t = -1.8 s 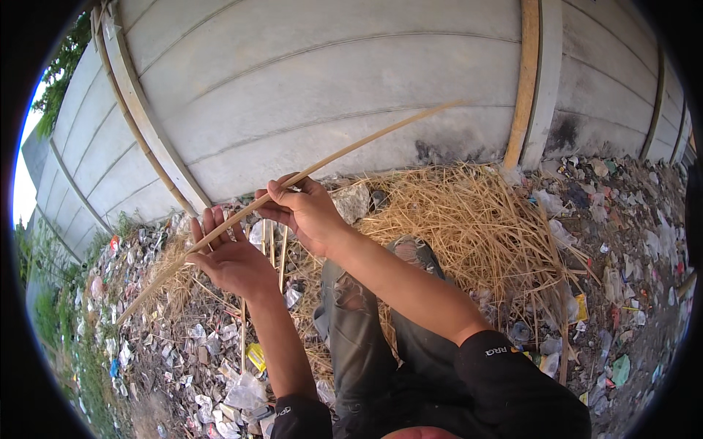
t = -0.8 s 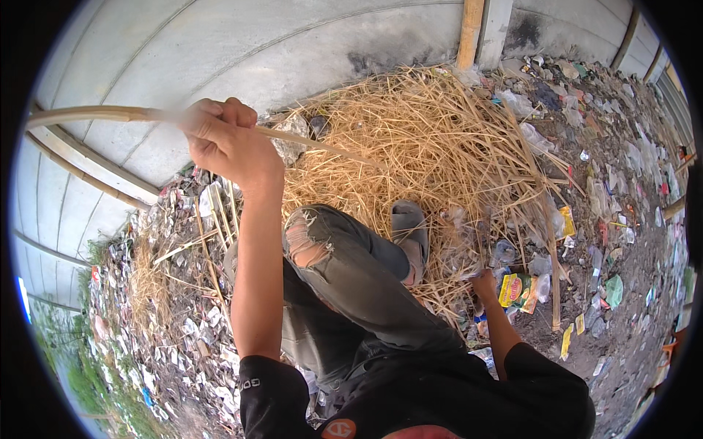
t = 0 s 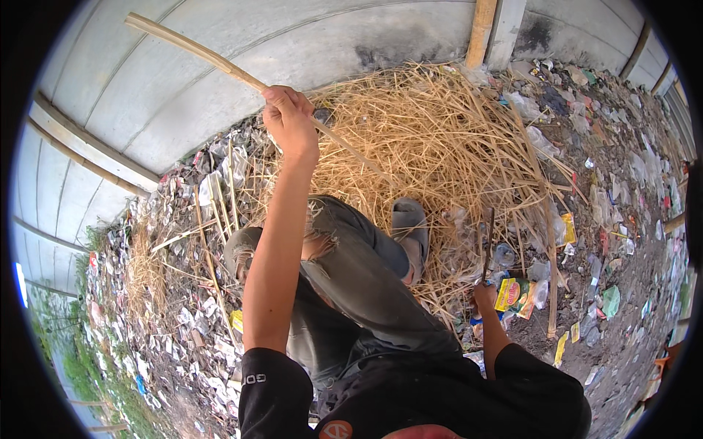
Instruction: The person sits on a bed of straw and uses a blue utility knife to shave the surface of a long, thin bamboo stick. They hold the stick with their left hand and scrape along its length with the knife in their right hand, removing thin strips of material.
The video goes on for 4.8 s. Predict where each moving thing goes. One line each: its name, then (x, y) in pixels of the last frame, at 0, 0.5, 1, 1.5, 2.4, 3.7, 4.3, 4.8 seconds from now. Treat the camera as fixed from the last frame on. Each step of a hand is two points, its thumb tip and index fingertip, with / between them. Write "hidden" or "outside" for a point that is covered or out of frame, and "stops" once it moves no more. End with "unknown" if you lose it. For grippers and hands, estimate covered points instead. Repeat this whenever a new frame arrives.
long thin bamboo stick: (288, 101) (326, 94) (330, 94) (321, 104) (325, 103) (272, 189) (294, 214) (307, 216)
machete with wooden handle: (488, 252) (431, 221) (409, 208) (407, 208) (463, 154) (476, 170) (488, 132) (484, 130)
left hand: (263, 87)/(293, 103) (304, 59)/(328, 81) (301, 62)/(328, 83) (291, 75)/(317, 95) (300, 71)/(327, 89) (79, 253)/(97, 264) (126, 280)/(138, 289) (151, 301)/(159, 301)
right hand: (475, 284)/(477, 286) (436, 246)/(440, 256) (422, 229)/(423, 253) (433, 226)/(429, 249) (435, 218)/(421, 233) (471, 205)/(462, 220) (453, 161)/(455, 167) (432, 152)/(442, 164)

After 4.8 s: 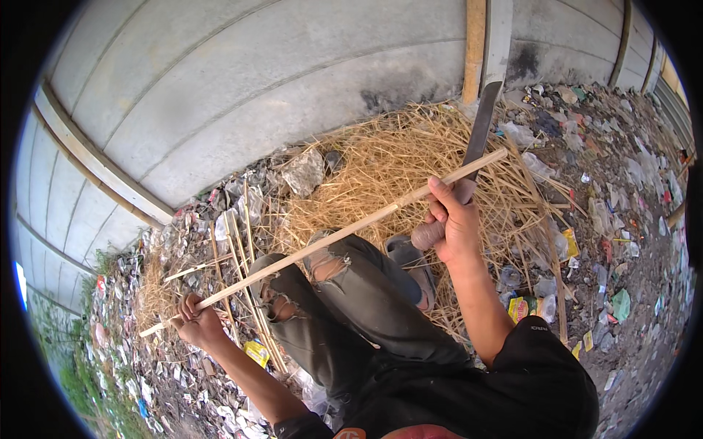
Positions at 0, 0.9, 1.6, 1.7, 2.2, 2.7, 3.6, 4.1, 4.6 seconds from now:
long thin bamboo stick: (330, 239) (345, 153) (380, 146) (379, 151) (387, 150) (380, 146) (377, 166) (368, 178) (370, 154)
machete with wooden handle: (473, 157) (473, 278) (469, 194) (491, 203) (484, 219) (526, 234) (471, 254) (468, 266) (474, 199)
left hand: (170, 319)/(180, 318) (319, 162)/(362, 179) (376, 147)/(392, 171) (379, 149)/(395, 175) (386, 149)/(401, 171) (374, 141)/(392, 166) (349, 151)/(376, 186) (344, 166)/(376, 184) (373, 155)/(391, 179)
right hand: (433, 179)/(442, 189) (464, 307)/(469, 311) (477, 241)/(466, 264) (472, 261)/(463, 279) (464, 276)/(459, 286) (479, 286)/(465, 292) (478, 285)/(475, 303) (476, 284)/(477, 302) (489, 248)/(488, 269)

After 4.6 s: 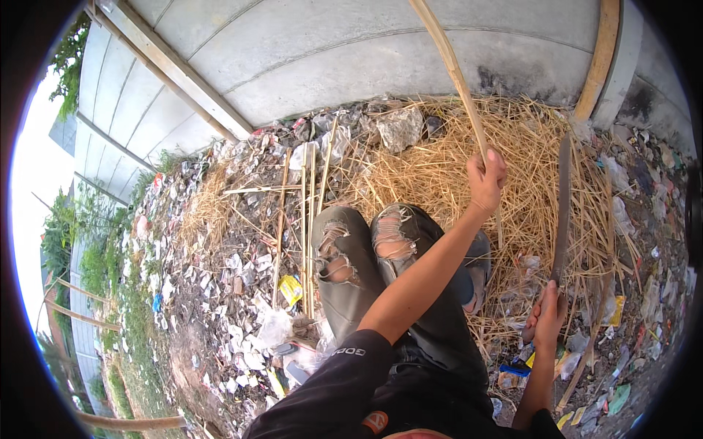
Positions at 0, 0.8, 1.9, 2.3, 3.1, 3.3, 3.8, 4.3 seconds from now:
long thin bamboo stick: (479, 137) (481, 146) (476, 145) (465, 146) (387, 152) (371, 172) (336, 186) (354, 192)
machete with wooden handle: (561, 225) (504, 285) (507, 282) (578, 271) (571, 242) (549, 217) (573, 218) (580, 266)
left hand: (483, 139)/(492, 172) (461, 126)/(478, 168) (472, 146)/(482, 172) (457, 142)/(471, 166) (274, 154)/(339, 150) (273, 181)/(335, 173) (170, 256)/(203, 250) (187, 247)/(211, 249)
right hand: (556, 282)/(545, 301) (504, 305)/(496, 323) (501, 306)/(492, 324) (527, 308)/(510, 317) (547, 291)/(537, 305) (518, 280)/(521, 287) (558, 259)/(555, 274) (573, 272)/(588, 273)

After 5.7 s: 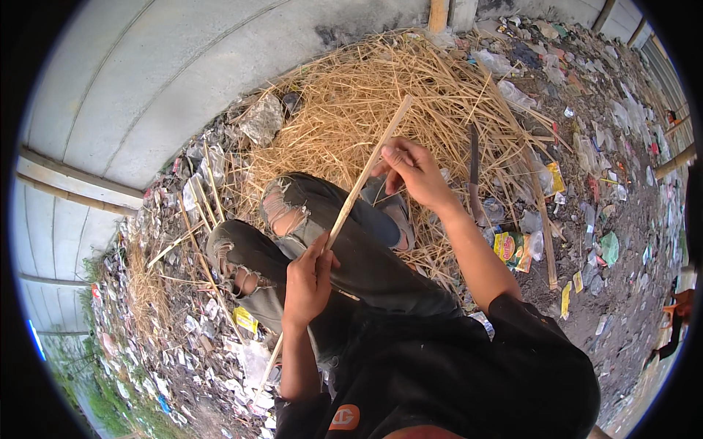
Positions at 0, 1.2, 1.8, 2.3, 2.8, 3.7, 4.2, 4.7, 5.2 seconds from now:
long thin bamboo stick: (335, 233) (323, 237) (292, 209) (337, 228) (298, 199) (360, 207) (343, 215) (346, 205) (341, 234)
blue utility knife: (485, 278) (485, 278) (475, 202) (312, 132) (311, 181) (452, 165) (368, 198) (354, 174) (404, 100)
left hand: (328, 252)/(325, 232) (319, 249)/(320, 232) (282, 214)/(303, 210) (330, 242)/(346, 225) (300, 177)/(329, 189) (389, 187)/(387, 205) (352, 200)/(348, 184) (353, 204)/(344, 188) (349, 234)/(347, 217)
right hand: (387, 149)/(377, 152) (489, 276)/(491, 266) (470, 210)/(473, 205) (328, 139)/(335, 137) (353, 171)/(359, 158) (425, 151)/(427, 158) (377, 187)/(405, 196) (361, 174)/(402, 167) (422, 99)/(449, 130)

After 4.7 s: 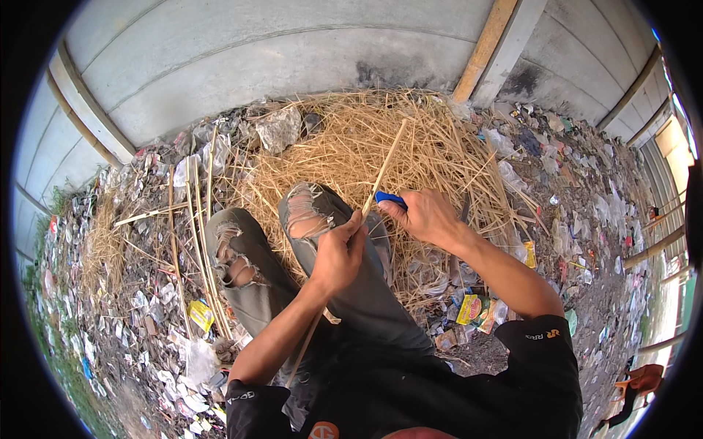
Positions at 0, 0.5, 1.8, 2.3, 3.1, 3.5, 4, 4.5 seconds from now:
long thin bamboo stick: (356, 230) (346, 254) (337, 275) (350, 270) (349, 252) (335, 292) (339, 233) (342, 277)
blue utility knife: (392, 201) (451, 157) (463, 166) (405, 203) (390, 218) (494, 150) (395, 210) (478, 145)
left hand: (364, 231)/(357, 214) (355, 256)/(353, 241) (345, 278)/(340, 261) (355, 273)/(356, 252) (350, 260)/(354, 234) (339, 296)/(345, 272) (349, 230)/(349, 210) (348, 278)/(351, 260)
right hand: (380, 206)/(411, 211) (446, 158)/(457, 191) (458, 168)/(467, 200) (395, 207)/(418, 220) (382, 225)/(409, 234) (487, 144)/(485, 174) (385, 215)/(409, 233) (471, 143)/(475, 178)

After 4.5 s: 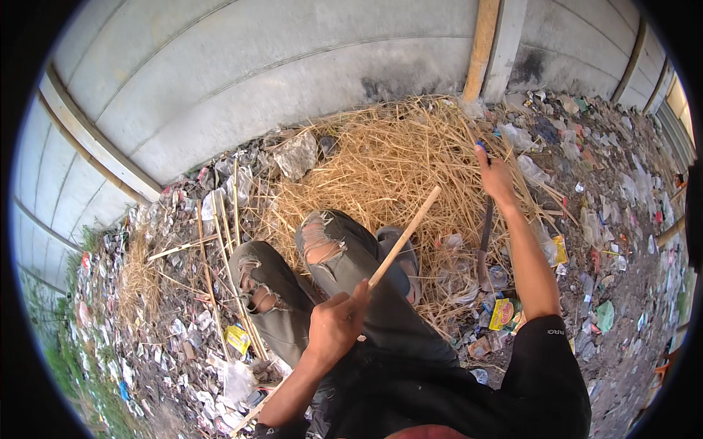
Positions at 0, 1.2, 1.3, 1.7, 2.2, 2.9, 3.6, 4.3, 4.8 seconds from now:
long thin bamboo stick: (357, 299) (343, 290) (339, 294) (329, 310) (334, 308) (340, 298) stops
blue utility knife: (483, 148) (470, 185) (462, 200) (404, 236) (407, 228) (383, 256) (383, 262) (404, 239) (393, 240)
left hand: (363, 299)/(364, 282) (352, 287)/(346, 278) (348, 291)/(342, 281) (338, 307)/(336, 307) (340, 307)/(337, 302) (348, 295)/(345, 294) (351, 294)/(345, 291) (335, 318)/(333, 307) (332, 316)/(330, 309)
right hand: (476, 147)/(487, 182) (463, 188)/(465, 203) (451, 200)/(447, 212) (401, 236)/(405, 240) (399, 224)/(403, 233) (378, 255)/(393, 266) (364, 271)/(377, 276) (391, 239)/(394, 239) (388, 240)/(394, 252)

